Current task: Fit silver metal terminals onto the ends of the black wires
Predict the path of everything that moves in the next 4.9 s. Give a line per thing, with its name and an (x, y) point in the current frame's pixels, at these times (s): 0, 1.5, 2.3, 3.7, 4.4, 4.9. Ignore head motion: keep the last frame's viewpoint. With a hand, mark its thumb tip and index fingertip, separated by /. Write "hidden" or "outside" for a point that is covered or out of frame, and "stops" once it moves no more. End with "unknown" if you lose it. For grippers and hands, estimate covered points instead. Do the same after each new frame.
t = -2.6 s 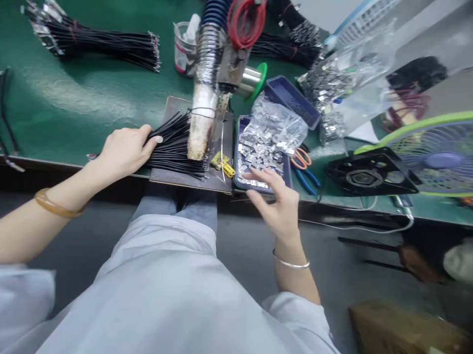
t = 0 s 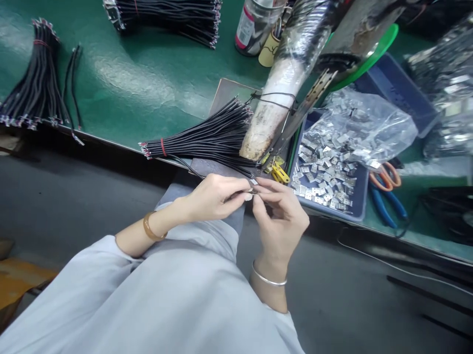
silver metal terminal: (253, 184) (263, 172) (262, 171) (265, 173) (259, 189) (254, 189)
left hand: (248, 194)/(243, 204) (261, 174)/(259, 180) (258, 171)/(259, 179) (258, 176)/(261, 182) (248, 192)/(245, 197) (248, 194)/(241, 198)
right hand: (253, 194)/(252, 199) (264, 184)/(263, 187) (263, 180)/(263, 182) (261, 177)/(261, 183) (263, 185)/(262, 193) (256, 190)/(251, 194)

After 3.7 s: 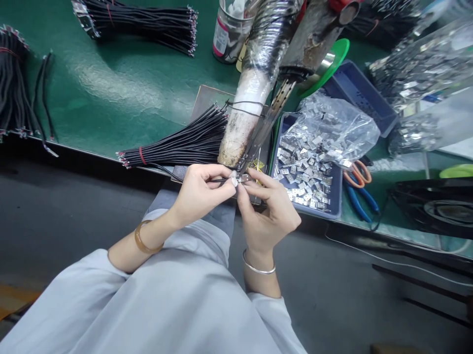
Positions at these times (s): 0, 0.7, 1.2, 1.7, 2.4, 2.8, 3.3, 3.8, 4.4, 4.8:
black wire: (170, 174) (167, 177) (168, 178) (168, 177) (174, 174) (174, 174) (174, 176) (162, 175) (198, 211) (198, 211)
silver metal terminal: (243, 179) (239, 195) (235, 195) (242, 185) (244, 178) (243, 177) (244, 183) hidden hidden hidden
left hand: (237, 182)/(240, 188) (228, 198)/(227, 203) (229, 200)/(222, 205) (234, 188)/(231, 196) (235, 178)/(237, 186) (233, 181)/(233, 191) (232, 187)/(233, 196) (217, 201)/(218, 205) (215, 182)/(221, 185) (230, 197)/(231, 203)
right hand: (240, 183)/(240, 189) (242, 191)/(242, 199) (237, 195)/(232, 200) (265, 194)/(270, 192) (243, 183)/(242, 188) (241, 184)/(241, 191) (251, 191)/(251, 195) (264, 165)/(269, 173) (304, 186)/(312, 195) (293, 176)/(290, 180)

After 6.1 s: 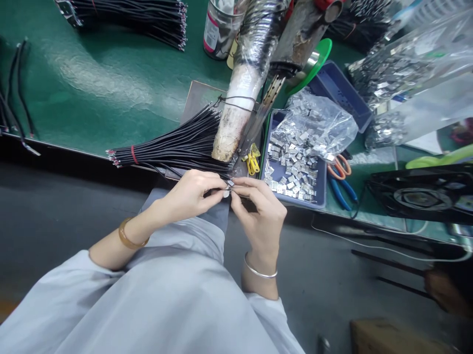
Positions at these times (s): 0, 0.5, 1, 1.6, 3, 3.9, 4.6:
silver metal terminal: (231, 183) (231, 182) (240, 184) (238, 175) (237, 175) (238, 179) (236, 185)
left hand: (225, 189)/(225, 199) (225, 189)/(224, 200) (228, 187)/(225, 191) (230, 181)/(231, 187) (230, 180)/(228, 187) (230, 183)/(232, 191) (226, 182)/(227, 192)
right hand: (234, 191)/(227, 193) (232, 191)/(229, 195) (243, 194)/(240, 192) (230, 189)/(230, 193) (240, 181)/(240, 185) (241, 181)/(242, 184) (281, 194)/(293, 187)

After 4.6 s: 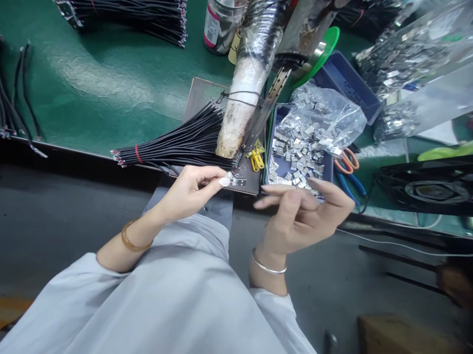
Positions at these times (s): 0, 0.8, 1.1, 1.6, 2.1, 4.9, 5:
black wire: (168, 170) (172, 168) (174, 167) (170, 169) (167, 171) (208, 213) (208, 213)
silver metal terminal: (240, 182) (241, 171) (243, 170) (243, 183) (229, 184) (230, 212) (230, 212)
left hand: (231, 179)/(231, 189) (232, 175)/(236, 180) (234, 173)/(235, 179) (232, 187)/(233, 189) (225, 191)/(229, 198) unknown
right hand: (287, 190)/(299, 182) (239, 176)/(238, 181) (240, 177)/(238, 184) (248, 177)/(252, 184) (228, 188)/(227, 191) unknown

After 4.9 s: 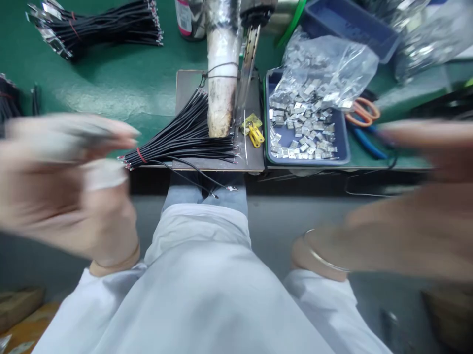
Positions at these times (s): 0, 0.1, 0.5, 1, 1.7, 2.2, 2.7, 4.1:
silver metal terminal: hidden hidden hidden (291, 132) (288, 151) (236, 160) (233, 156) (235, 155)

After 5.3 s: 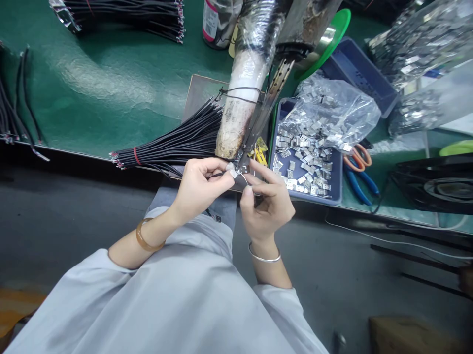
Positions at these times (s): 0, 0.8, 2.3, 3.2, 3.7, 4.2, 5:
silver metal terminal: (242, 170) (243, 172) (241, 177) (242, 172) (242, 170) (234, 204) (220, 211)
left hand: (237, 174)/(237, 179) (234, 175)/(237, 183) (231, 181)/(230, 189) (230, 178)/(230, 187) (230, 176)/(229, 185) (224, 203)/(226, 210) (226, 185)/(232, 190)
right hand: (244, 186)/(243, 192) (241, 179)/(240, 185) (251, 188)/(252, 192) (241, 184)/(239, 193) (242, 181)/(240, 191) (306, 199)/(308, 193) (301, 163)/(301, 171)

